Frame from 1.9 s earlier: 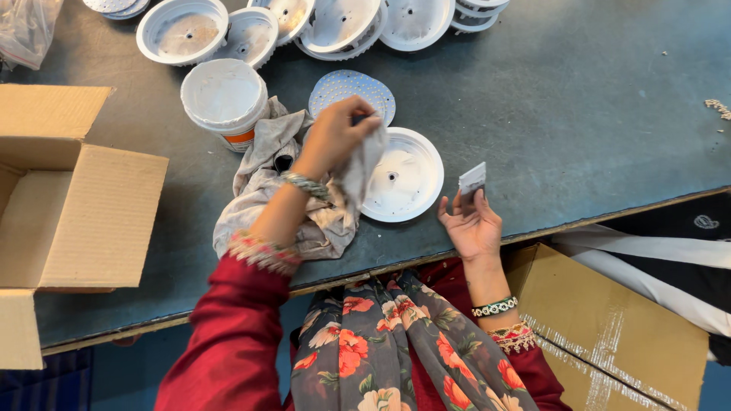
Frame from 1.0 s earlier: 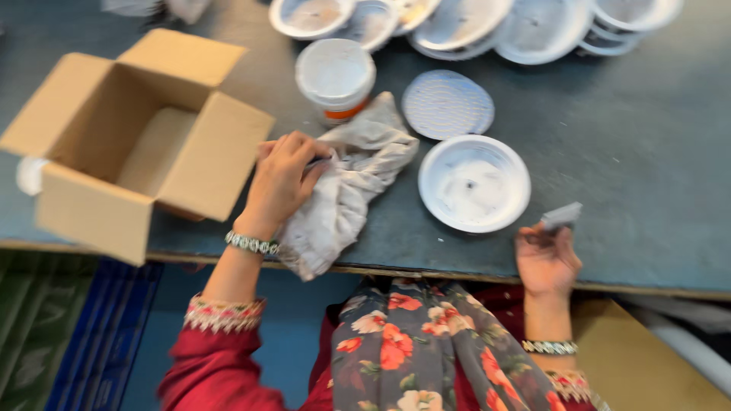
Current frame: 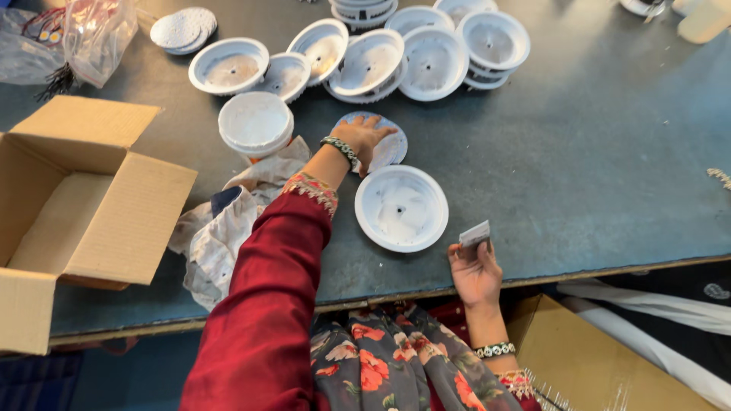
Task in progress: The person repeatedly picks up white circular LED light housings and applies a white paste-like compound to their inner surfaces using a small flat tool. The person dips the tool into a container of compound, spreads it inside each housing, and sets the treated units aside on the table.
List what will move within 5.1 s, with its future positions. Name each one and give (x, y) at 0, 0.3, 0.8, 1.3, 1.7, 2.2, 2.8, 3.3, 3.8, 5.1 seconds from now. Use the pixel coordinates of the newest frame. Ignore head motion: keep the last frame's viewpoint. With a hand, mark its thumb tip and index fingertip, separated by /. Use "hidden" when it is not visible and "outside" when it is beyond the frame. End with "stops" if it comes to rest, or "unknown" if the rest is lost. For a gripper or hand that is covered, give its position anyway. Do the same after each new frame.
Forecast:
small flat metal scraper: (474, 236) (471, 236) (475, 232) (365, 111) (231, 120) (238, 119) (245, 118) (248, 136) (284, 93) (296, 57)
round metal-backed LED board: (368, 142) (363, 144) (352, 124) (281, 175) (266, 188) (252, 189) (242, 183) (249, 187) (247, 178) (246, 181)
left hand: (360, 178)/(397, 130) (360, 180)/(389, 133) (380, 148)/(366, 80) (266, 173)/(316, 133) (254, 188)/(335, 152) (234, 191)/(333, 158) (227, 188)/(321, 149) (234, 189)/(328, 153) (227, 159)/(318, 138) (233, 176)/(321, 141)
right hand: (486, 245)/(486, 234) (482, 243)/(482, 233) (484, 242)/(483, 231) (386, 119)/(376, 105) (250, 113)/(233, 122) (263, 132)/(259, 141) (260, 110)/(243, 110) (262, 134)/(249, 133) (291, 88)/(289, 83) (305, 53)/(300, 46)

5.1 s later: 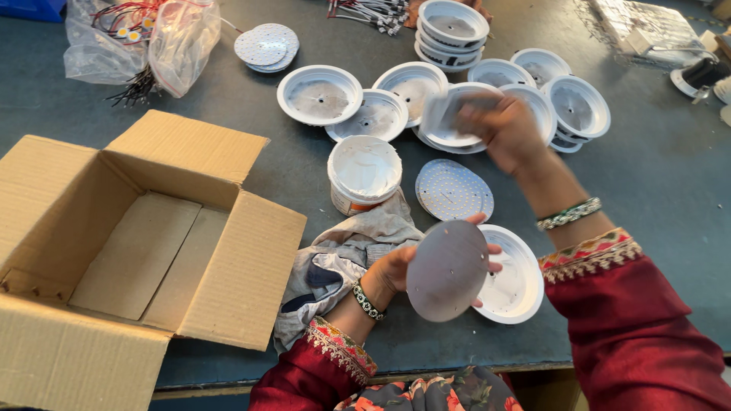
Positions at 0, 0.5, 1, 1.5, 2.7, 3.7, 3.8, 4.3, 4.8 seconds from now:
small flat metal scraper: (451, 112) (464, 210) (459, 201) (447, 215) (414, 244) (473, 273) (479, 257) (454, 253) (463, 238)
round metal-backed LED board: (447, 271) (436, 231) (441, 238) (438, 235) (417, 223) (419, 227) (436, 237) (447, 244) (439, 242)
left hand: (408, 250)/(484, 215) (404, 228)/(441, 177) (417, 241)/(448, 184) (422, 240)/(438, 183) (375, 208)/(421, 182) (381, 212)/(422, 182) (405, 226)/(448, 191) (422, 237)/(464, 199) (407, 221)/(459, 199)
right hand: (467, 112)/(458, 101) (481, 228)/(476, 211) (471, 222)/(467, 206) (456, 235)/(453, 218) (435, 270)/(418, 252) (492, 294)/(483, 274) (499, 278)/(495, 262) (481, 277)/(470, 260) (480, 259)/(468, 246)

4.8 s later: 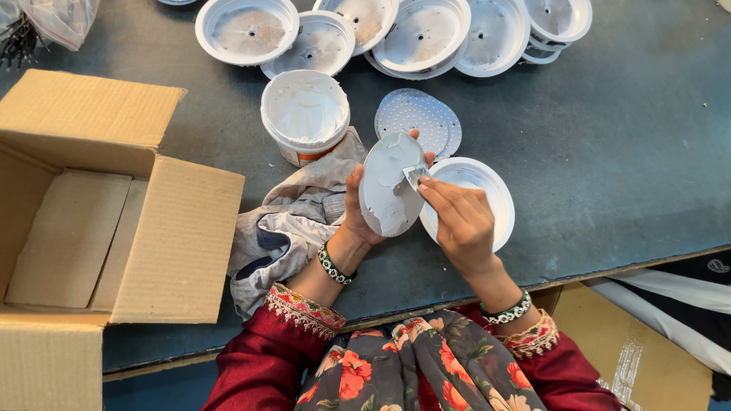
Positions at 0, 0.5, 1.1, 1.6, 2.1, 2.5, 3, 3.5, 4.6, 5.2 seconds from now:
small flat metal scraper: (417, 177) (405, 224) (416, 162) (412, 244) (425, 192) (420, 241) (413, 263) (564, 270) (635, 327) (583, 282)
round metal-backed LED board: (393, 185) (389, 183) (400, 188) (392, 183) (401, 190) (396, 186) (392, 184) (469, 203) (615, 111) (683, 105)
white round light housing: (467, 204) (467, 204) (467, 204) (467, 204) (467, 204) (467, 204) (467, 204) (467, 204) (605, 108) (665, 100)
white round light housing: (490, 33) (490, 33) (490, 33) (490, 33) (490, 33) (490, 33) (490, 33) (490, 33) (490, 33) (474, 48)
left hand: (352, 166)/(413, 134) (359, 174)/(394, 132) (367, 176)/(419, 139) (354, 166)/(408, 132) (374, 174)/(424, 141) (369, 178)/(406, 133) (357, 170)/(406, 132) (497, 243)/(507, 173) (622, 135)/(600, 126) (477, 98)/(477, 83)
right hand: (438, 198)/(423, 186) (427, 246)/(415, 230) (439, 179)/(430, 165) (446, 252)/(426, 241) (446, 211)/(435, 197) (445, 253)/(434, 237) (449, 280)/(430, 263) (575, 288)/(577, 275) (641, 335)/(641, 327) (593, 289)/(589, 279)

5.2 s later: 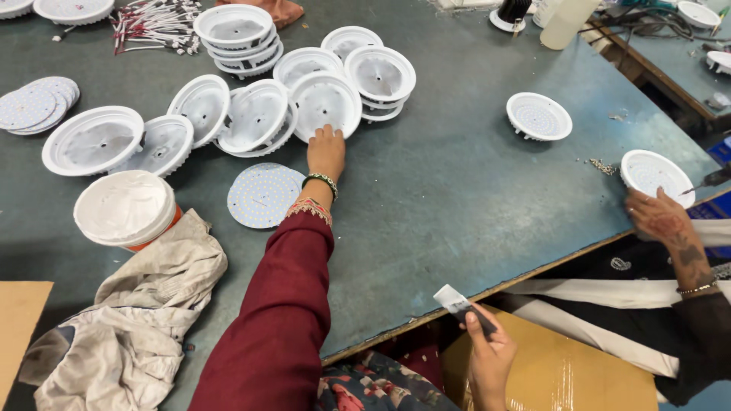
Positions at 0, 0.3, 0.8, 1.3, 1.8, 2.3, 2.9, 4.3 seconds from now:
grey-beige cloth rag: (126, 320) (126, 320) (126, 320) (120, 337) (122, 327) (120, 317) stops
small flat metal scraper: (463, 309) (459, 313) (441, 315) (418, 315) (358, 279) (95, 190) (105, 217) (119, 210)
white round light housing: (324, 107) (354, 158) (364, 220) (371, 223) stops
left hand: (343, 148)/(339, 136) (372, 187)/(373, 182) (328, 239)/(322, 243) (215, 284)/(190, 276) (215, 316)/(219, 306) (248, 330)/(259, 313) (246, 336)/(262, 315) (248, 340)/(266, 314)
right hand: (471, 315)/(470, 304) (467, 317)/(467, 306) (450, 321)/(449, 308) (425, 318)/(427, 304) (365, 283)/(370, 266) (125, 180)/(96, 191) (119, 203)/(102, 219) (128, 214)/(114, 207)

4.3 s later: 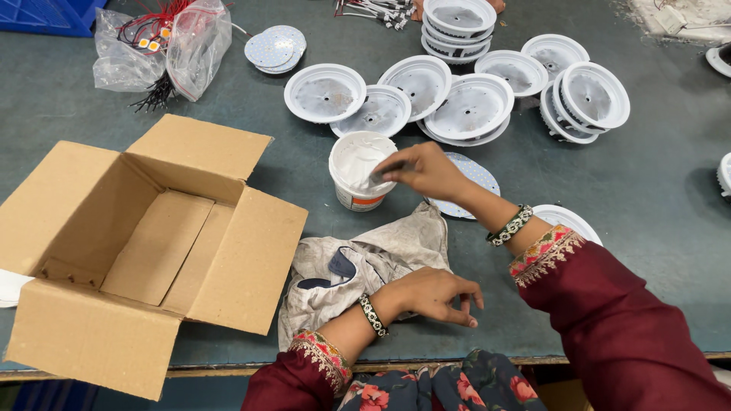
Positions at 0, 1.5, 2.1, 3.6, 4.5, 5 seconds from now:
small flat metal scraper: (383, 174) (591, 266) (561, 265) (556, 259) (542, 284) (566, 296)
white round light housing: (563, 231) (555, 276) (564, 278) (561, 274) (557, 276) (555, 277)
left hand: (472, 328)/(477, 307) (531, 240)/(532, 233) (530, 244)/(535, 237) (531, 241)/(535, 234) (527, 242)/(531, 236) (523, 244)/(529, 238)
right hand: (388, 180)/(379, 170) (597, 271)/(593, 260) (567, 282)/(557, 269) (572, 260)/(564, 253) (567, 297)/(544, 286) (607, 314)/(583, 309)

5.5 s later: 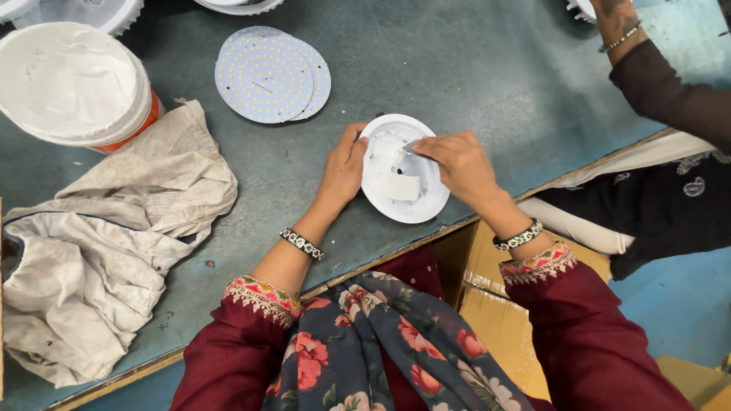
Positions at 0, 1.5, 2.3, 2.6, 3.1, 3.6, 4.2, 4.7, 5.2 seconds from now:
small flat metal scraper: (409, 148) (414, 195) (394, 160) (433, 174) (490, 173) (499, 190) (481, 181) (418, 164) (374, 170)
white round light housing: (403, 168) (403, 167) (401, 168) (403, 168) (426, 172) stops
round metal-backed LED board: (265, 76) (265, 76) (265, 76) (265, 76) (265, 76) (296, 35) (275, 52) (373, 142) (361, 154)
left hand: (362, 138)/(371, 131) (362, 138)/(369, 129) (363, 137)/(370, 129) (361, 138)/(367, 129) (359, 136)/(349, 118) (344, 80)/outside (313, 80)/(257, 5) (322, 133)/(367, 73) (322, 146)/(359, 96)
right hand: (439, 155)/(418, 147) (445, 194)/(422, 192) (401, 161)/(394, 156) (441, 180)/(433, 171) (501, 177)/(501, 167) (508, 194)/(507, 184) (491, 185)/(489, 175) (444, 181)/(438, 165) (396, 187)/(387, 172)

